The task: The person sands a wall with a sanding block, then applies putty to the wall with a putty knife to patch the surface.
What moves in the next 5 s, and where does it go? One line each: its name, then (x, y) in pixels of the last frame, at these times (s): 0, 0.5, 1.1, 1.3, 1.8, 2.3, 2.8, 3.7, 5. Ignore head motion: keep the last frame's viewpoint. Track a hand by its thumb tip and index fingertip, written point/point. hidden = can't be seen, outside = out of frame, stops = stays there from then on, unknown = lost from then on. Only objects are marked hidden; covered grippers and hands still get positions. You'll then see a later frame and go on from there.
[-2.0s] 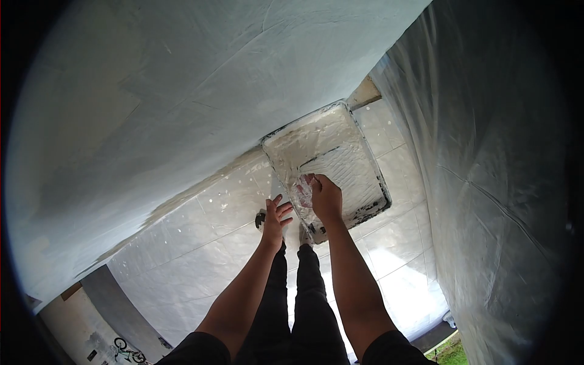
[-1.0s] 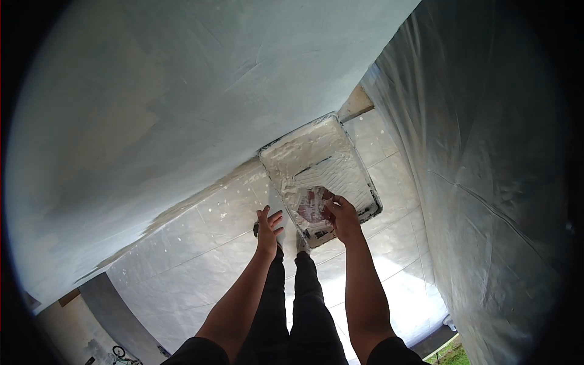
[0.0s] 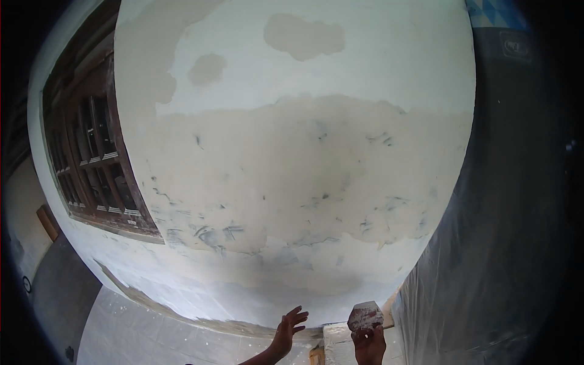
red plastic putty scraper: (365, 318) (239, 250) (163, 106) (171, 88) (174, 89) (181, 97) (179, 91) (173, 88) (181, 97)
left hand: (283, 316)/(300, 307) (124, 259)/(154, 231) (114, 192)/(118, 140) (120, 170)/(125, 123) (117, 171)/(125, 125) (112, 181)/(122, 135) (125, 174)/(134, 131) unknown
right hand: (380, 327)/(370, 323) (258, 263)/(250, 248) (164, 138)/(162, 108) (171, 120)/(167, 94) (168, 119)/(167, 95) (176, 126)/(173, 104) (174, 122)/(173, 100) (169, 120)/(168, 97) (177, 125)/(174, 104)

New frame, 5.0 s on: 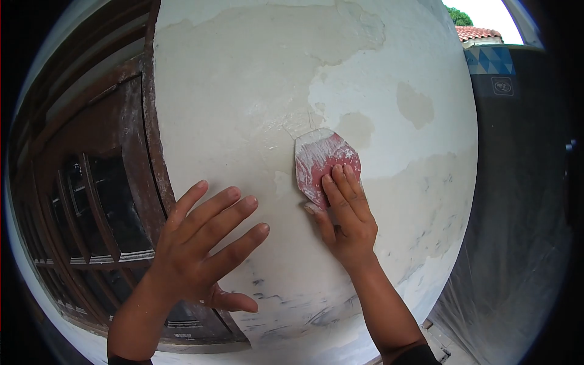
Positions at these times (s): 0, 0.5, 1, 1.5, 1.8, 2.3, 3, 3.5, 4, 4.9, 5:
red plastic putty scraper: (326, 164) (338, 163) (324, 175) (319, 181) (313, 148) (310, 152) (324, 166) (325, 154) (313, 148) (314, 155) (307, 149)
left hand: (266, 312)/(264, 232) (263, 313)/(261, 233) (263, 317)/(258, 233) (268, 313)/(263, 232) (271, 313)/(267, 233) (271, 317)/(267, 237) (266, 319)/(260, 241) (265, 320)/(259, 241) (274, 328)/(269, 248) (269, 307)/(262, 234) unknown
right hand: (311, 203)/(323, 173) (323, 209)/(339, 175) (313, 220)/(323, 190) (307, 225)/(316, 197) (302, 194)/(310, 164) (301, 198)/(307, 168) (312, 210)/(320, 184) (312, 201)/(322, 173) (304, 197)/(312, 167) (304, 202)/(311, 175) (300, 197)/(306, 170)

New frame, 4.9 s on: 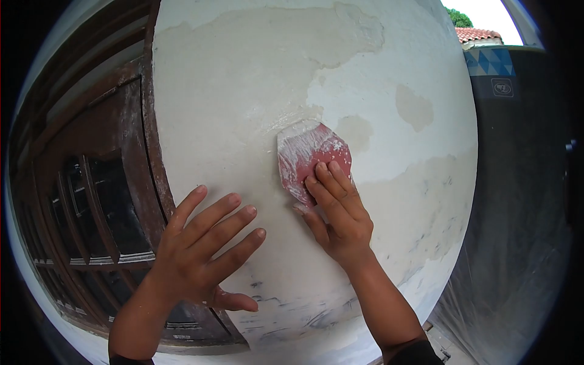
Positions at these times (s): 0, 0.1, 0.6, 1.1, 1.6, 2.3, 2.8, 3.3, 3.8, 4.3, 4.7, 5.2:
red plastic putty scraper: (312, 159) (305, 152) (316, 174) (325, 194) (330, 173) (313, 167) (354, 123) (323, 124) (345, 110) (321, 118) (327, 112) (333, 109)
right hand: (302, 205)/(309, 178) (298, 200)/(303, 173) (308, 220)/(315, 194) (312, 234)/(318, 212) (317, 221)/(327, 197) (305, 213)/(310, 191) (388, 126)/(383, 115) (338, 101)/(337, 102) (367, 85)/(362, 90) (341, 94)/(341, 93) (345, 85)/(341, 87) (354, 79)/(349, 81)

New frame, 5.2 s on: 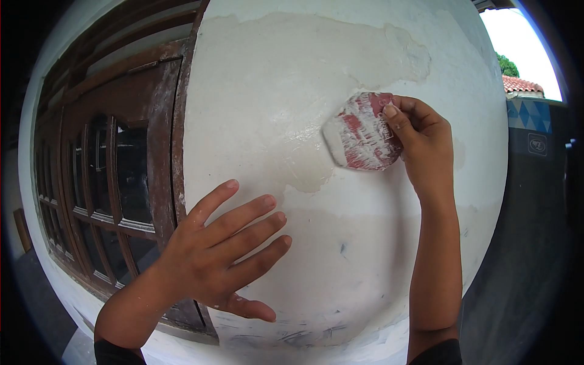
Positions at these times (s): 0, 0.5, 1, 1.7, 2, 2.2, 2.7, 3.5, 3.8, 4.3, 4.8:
red plastic putty scraper: (362, 131) (343, 132) (362, 134) (363, 131) (352, 133) (350, 134) (365, 127) (354, 131) (357, 132) (375, 123) (361, 124)
left hand: (281, 321)/(283, 245) (288, 326)/(291, 247) (286, 331)/(288, 252) (297, 330)/(301, 251) (298, 330)/(302, 252) (297, 330)/(301, 251) (296, 330)/(300, 253) (303, 333)/(309, 253) (303, 329)/(309, 249) (306, 331)/(310, 253) (311, 331)/(314, 253)
right hand: (390, 105)/(385, 107) (370, 105)/(365, 106) (383, 113)/(380, 112) (384, 107)/(379, 108) (380, 111)/(376, 110) (381, 110)/(378, 112) (387, 105)/(382, 106) (382, 109)/(381, 111) (388, 107)/(384, 110) (399, 102)/(393, 105) (389, 99)/(386, 102)

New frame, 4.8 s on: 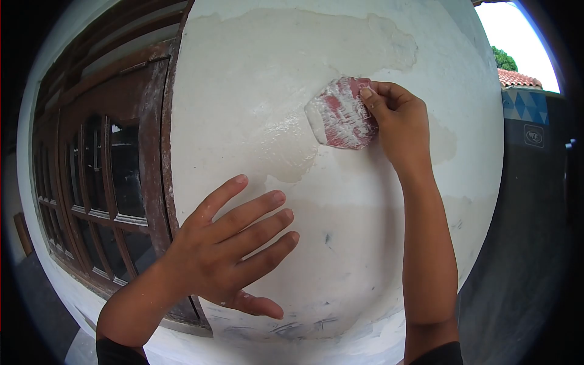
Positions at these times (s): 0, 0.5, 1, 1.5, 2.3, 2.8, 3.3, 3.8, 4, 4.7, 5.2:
red plastic putty scraper: (342, 113) (360, 111) (319, 127) (288, 144) (349, 115) (344, 117) (353, 116) (347, 122) (326, 125) (346, 116) (346, 112)
left hand: (288, 320)/(291, 241) (284, 323)/(288, 243) (285, 325)/(290, 245) (286, 326)/(291, 250) (278, 327)/(282, 254) (273, 327)/(275, 253) (267, 320)/(270, 248) (260, 316)/(259, 243) unknown
right hand: (370, 87)/(368, 91) (377, 87)/(374, 91) (343, 97)/(342, 100) (309, 117)/(314, 116) (367, 91)/(366, 96) (364, 91)/(363, 97) (374, 91)/(370, 95) (368, 99)/(364, 104) (355, 100)/(355, 104) (373, 95)/(372, 101) (375, 89)/(374, 95)

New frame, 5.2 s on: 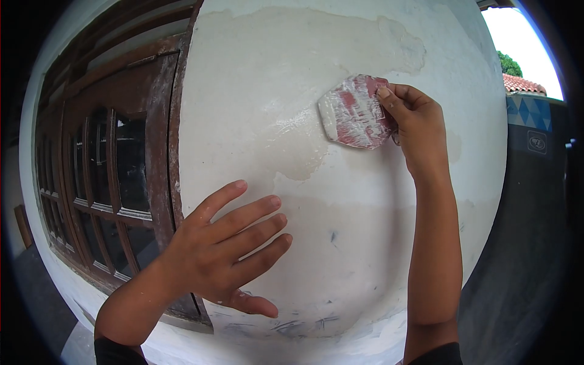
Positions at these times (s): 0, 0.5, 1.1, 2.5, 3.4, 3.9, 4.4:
red plastic putty scraper: (356, 112) (367, 109) (365, 300) outside outside stops
left hand: (283, 318)/(283, 242) (291, 323)/(293, 246) outside/(246, 328) outside outside stops
right hand: (384, 91)/(383, 97) (390, 89)/(387, 95) (390, 305)/(387, 299) outside outside stops

